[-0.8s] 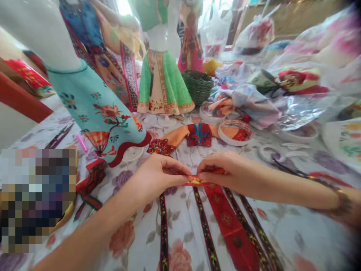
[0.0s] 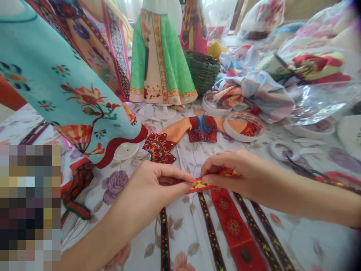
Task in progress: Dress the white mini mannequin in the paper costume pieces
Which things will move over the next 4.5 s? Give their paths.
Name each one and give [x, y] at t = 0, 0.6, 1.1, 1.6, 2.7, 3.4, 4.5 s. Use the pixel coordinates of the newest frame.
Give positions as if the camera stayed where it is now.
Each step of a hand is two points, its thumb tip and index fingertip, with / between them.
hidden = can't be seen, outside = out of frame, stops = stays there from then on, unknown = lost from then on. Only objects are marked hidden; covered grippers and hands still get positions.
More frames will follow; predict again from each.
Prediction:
left hand: [193, 187]/[197, 179] [190, 186]/[199, 184] [188, 187]/[200, 185] [189, 187]/[199, 184] [188, 188]/[198, 189] stops

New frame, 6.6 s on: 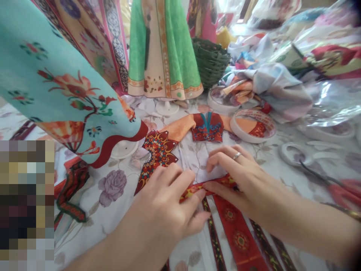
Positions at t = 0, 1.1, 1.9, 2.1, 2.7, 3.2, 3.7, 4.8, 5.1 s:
red and yellow belt with hanging ribbons: [227, 208] [243, 238] [221, 219] [237, 228] outside stops
dark ribbon strip with yellow pattern: [166, 266] [166, 266] [165, 258] outside outside outside outside outside outside
left hand: [204, 203]/[201, 200] [206, 202]/[207, 191] [161, 201]/[160, 196] [178, 211]/[178, 211] [216, 238]/[223, 230] [232, 248]/[225, 233] [230, 241]/[230, 238] [229, 247]/[227, 244] [224, 243]/[225, 244]
right hand: [208, 178]/[209, 176] [217, 229]/[206, 177] [206, 213]/[192, 185] [204, 216]/[193, 205] [216, 231]/[214, 233] [231, 231]/[227, 235] [238, 234]/[231, 229] [231, 234]/[225, 231] [229, 233]/[224, 232]

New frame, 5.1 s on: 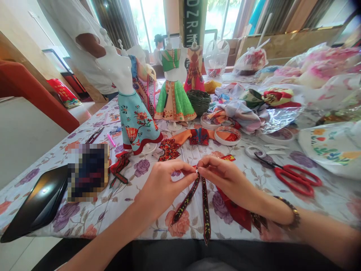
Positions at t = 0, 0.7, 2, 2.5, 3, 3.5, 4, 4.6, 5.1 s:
dark ribbon strip with yellow pattern: [187, 200] [186, 201] [192, 194] [192, 195] [190, 195] [186, 203] [185, 204] [186, 205] [192, 196]
left hand: [197, 174]/[198, 176] [195, 178]/[198, 181] [194, 178]/[198, 183] [194, 179]/[197, 184] [193, 179]/[197, 184] [192, 178]/[198, 184] [194, 177]/[199, 184] [195, 176]/[200, 182] [198, 173]/[200, 177]
right hand: [199, 169]/[199, 174] [200, 176]/[195, 178] [205, 182]/[197, 184] [205, 182]/[196, 185] [205, 182]/[195, 186] [208, 180]/[195, 187] [208, 179]/[194, 185] [206, 174]/[195, 180] [204, 173]/[199, 177]

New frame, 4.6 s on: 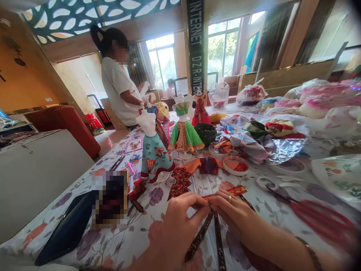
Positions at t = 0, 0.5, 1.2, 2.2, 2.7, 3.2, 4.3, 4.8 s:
dark ribbon strip with yellow pattern: [200, 236] [206, 227] [208, 220] [210, 219] [208, 222] [207, 223] stops
right hand: [218, 205]/[208, 210] [216, 203]/[211, 207] [220, 208]/[211, 215] [217, 207]/[215, 215] [217, 207]/[216, 214] [215, 210]/[212, 216] [223, 214]/[215, 223] [224, 215]/[216, 225]

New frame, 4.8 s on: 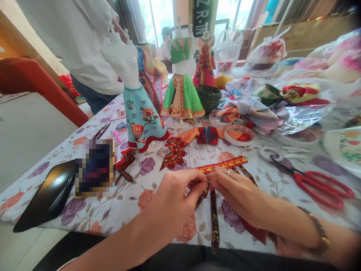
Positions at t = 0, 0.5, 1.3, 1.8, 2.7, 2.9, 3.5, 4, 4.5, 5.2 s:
dark ribbon strip with yellow pattern: [202, 197] [202, 197] [207, 193] [207, 197] [195, 206] [197, 204] [190, 196] [186, 191] [186, 187] [189, 185]
left hand: [205, 182]/[211, 188] [205, 183]/[210, 190] [203, 188]/[211, 193] [208, 185]/[214, 193] [209, 180]/[210, 183] [208, 178]/[208, 182] [198, 160]/[192, 162] [196, 159]/[190, 158] [193, 159]/[186, 156] [192, 158]/[182, 151]
right hand: [221, 187]/[211, 196] [215, 185]/[208, 192] [212, 189]/[210, 196] [214, 185]/[214, 193] [213, 177]/[220, 192] [213, 171]/[217, 188] [238, 129]/[237, 138] [215, 80]/[218, 89] [210, 87]/[208, 84] [188, 165]/[189, 181]

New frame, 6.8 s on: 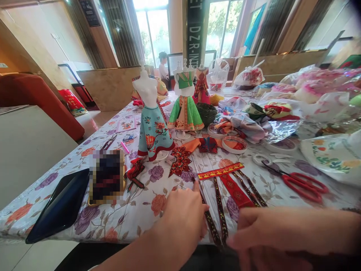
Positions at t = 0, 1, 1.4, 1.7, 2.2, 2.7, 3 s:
red and yellow belt with hanging ribbons: [229, 183] [231, 186] [231, 185] [231, 183] [230, 182] [236, 183] [237, 182]
dark ribbon strip with yellow pattern: [208, 216] [210, 213] [215, 212] [217, 209] [219, 207] [218, 204] [218, 202]
left hand: [202, 207]/[197, 198] [209, 221]/[201, 190] [214, 222]/[207, 190] [217, 220]/[211, 187] [210, 186]/[207, 178] [214, 168]/[214, 170] [214, 169]/[216, 171]
right hand: [228, 239]/outside [209, 174]/[210, 172] [212, 171]/[210, 170] [213, 168]/[214, 171] [211, 166]/[212, 169] [217, 167]/[215, 171] [217, 168]/[216, 172]

